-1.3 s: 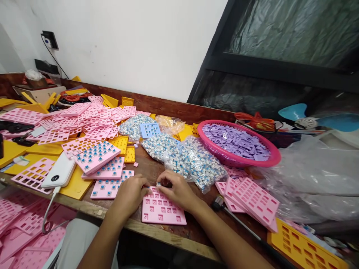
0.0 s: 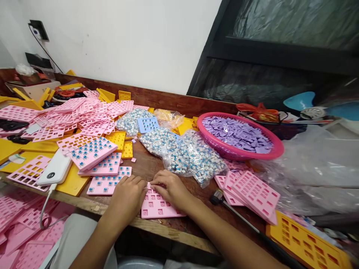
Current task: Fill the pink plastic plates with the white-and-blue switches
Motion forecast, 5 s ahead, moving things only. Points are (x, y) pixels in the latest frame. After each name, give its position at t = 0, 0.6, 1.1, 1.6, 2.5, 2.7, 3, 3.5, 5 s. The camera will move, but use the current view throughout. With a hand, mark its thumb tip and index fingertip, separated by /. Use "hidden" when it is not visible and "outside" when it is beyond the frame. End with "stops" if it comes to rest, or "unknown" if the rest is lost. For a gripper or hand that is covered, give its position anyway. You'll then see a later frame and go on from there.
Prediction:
pink plastic plate with square holes: (161, 200) (163, 201) (154, 197) (158, 198) (159, 197) (159, 196) (159, 197) (159, 196) (160, 200)
left hand: (147, 188)/(148, 190) (166, 186)/(171, 184) (148, 177)/(156, 174) (140, 186)/(143, 185) (143, 187)/(143, 189) (143, 186)/(144, 188) (143, 187)/(143, 190) (149, 198)/(146, 197) (158, 189)/(161, 186)
right hand: (153, 186)/(151, 187) (170, 176)/(164, 173) (166, 177)/(163, 174) (157, 195)/(163, 187) (157, 184)/(152, 181) (156, 183)/(152, 181) (156, 183)/(153, 183) (157, 182)/(155, 181) (174, 173)/(170, 172)

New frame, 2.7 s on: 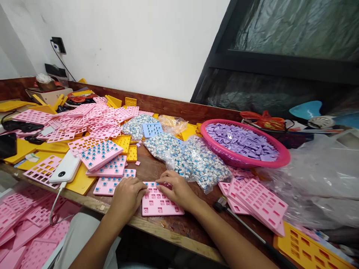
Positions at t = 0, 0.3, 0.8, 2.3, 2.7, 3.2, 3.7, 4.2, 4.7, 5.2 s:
pink plastic plate with square holes: (162, 199) (161, 200) (162, 198) (163, 203) (163, 203) (162, 202) (161, 202) (166, 205) stops
left hand: (146, 188)/(147, 190) (146, 189)/(146, 191) (152, 200)/(149, 198) (161, 191)/(164, 189) (156, 190)/(159, 185) (152, 194)/(157, 194) (151, 192)/(156, 193) (154, 193)/(157, 193) (166, 172)/(167, 173) (166, 179)/(171, 179)
right hand: (159, 186)/(155, 184) (159, 185)/(156, 185) (160, 184)/(158, 184) (177, 176)/(172, 175) (172, 177)/(171, 175) (161, 185)/(161, 187) (159, 187)/(161, 188) (174, 170)/(171, 165) (173, 172)/(172, 168) (178, 168)/(175, 165)

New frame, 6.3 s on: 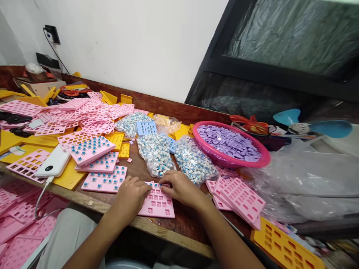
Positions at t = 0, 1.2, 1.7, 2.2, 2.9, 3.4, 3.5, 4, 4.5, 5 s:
left hand: (148, 190)/(151, 192) (152, 190)/(152, 190) (149, 190)/(149, 192) (150, 190)/(151, 192) (161, 167)/(159, 170) (153, 169)/(155, 171) (152, 170)/(154, 172) (153, 171)/(156, 171) (157, 189)/(160, 192) (155, 196)/(159, 197)
right hand: (162, 186)/(158, 188) (161, 172)/(159, 167) (165, 170)/(163, 169) (167, 185)/(166, 188) (163, 178)/(162, 179) (156, 180)/(156, 180) (155, 182)/(156, 182) (169, 194)/(169, 192) (166, 192)/(167, 193) (169, 176)/(165, 171)

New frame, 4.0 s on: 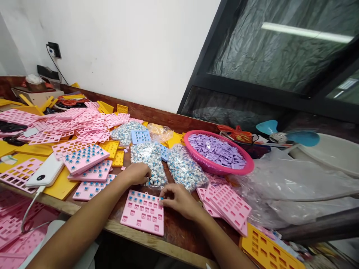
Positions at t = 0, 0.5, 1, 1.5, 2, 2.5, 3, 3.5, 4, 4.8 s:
left hand: (146, 178)/(149, 179) (148, 197)/(151, 199) (147, 203)/(150, 205) (145, 201)/(149, 202) (144, 198)/(149, 199) (142, 198)/(146, 199) (151, 178)/(147, 180) (148, 183)/(148, 184) (132, 200)/(135, 203) (131, 198)/(133, 200)
right hand: (160, 201)/(161, 199) (157, 199)/(158, 200) (161, 183)/(158, 178) (161, 180)/(159, 177) (151, 202)/(148, 202) (150, 200)/(148, 200) (155, 193)/(152, 193) (155, 187)/(152, 181) (152, 188)/(146, 181) (153, 184)/(148, 180)

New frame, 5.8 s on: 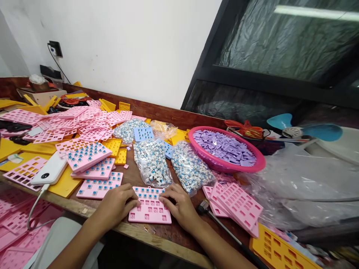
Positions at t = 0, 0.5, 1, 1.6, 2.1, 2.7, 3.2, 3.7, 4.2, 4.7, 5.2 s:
left hand: (138, 200)/(137, 204) (152, 179)/(152, 179) (150, 175)/(154, 178) (141, 196)/(151, 194) (140, 201)/(150, 206) (143, 201)/(147, 204) (152, 182)/(153, 185) (143, 182)/(144, 185) (144, 189)/(150, 187) (134, 208)/(139, 206) (140, 212)/(141, 217)
right hand: (161, 196)/(160, 199) (168, 189)/(165, 188) (158, 175)/(159, 173) (166, 193)/(167, 191) (165, 199)/(164, 198) (165, 199)/(164, 200) (168, 191)/(166, 192) (165, 187)/(163, 186) (157, 186)/(157, 184) (152, 204)/(152, 201) (147, 205)/(145, 206)

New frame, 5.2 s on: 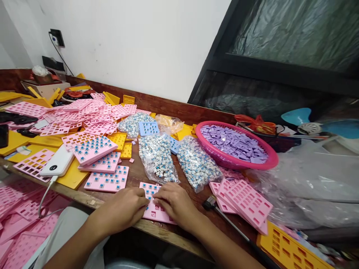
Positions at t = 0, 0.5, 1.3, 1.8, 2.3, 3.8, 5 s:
left hand: (147, 206)/(149, 211) (148, 206)/(146, 209) (144, 201)/(144, 206) (141, 202)/(145, 207) (142, 201)/(144, 206) (159, 176)/(158, 177) (148, 212)/(145, 214)
right hand: (154, 199)/(152, 200) (154, 197)/(155, 199) (165, 177)/(162, 173) (162, 176)/(162, 177) (166, 176)/(166, 174) (161, 208)/(165, 210) (168, 182)/(166, 181)

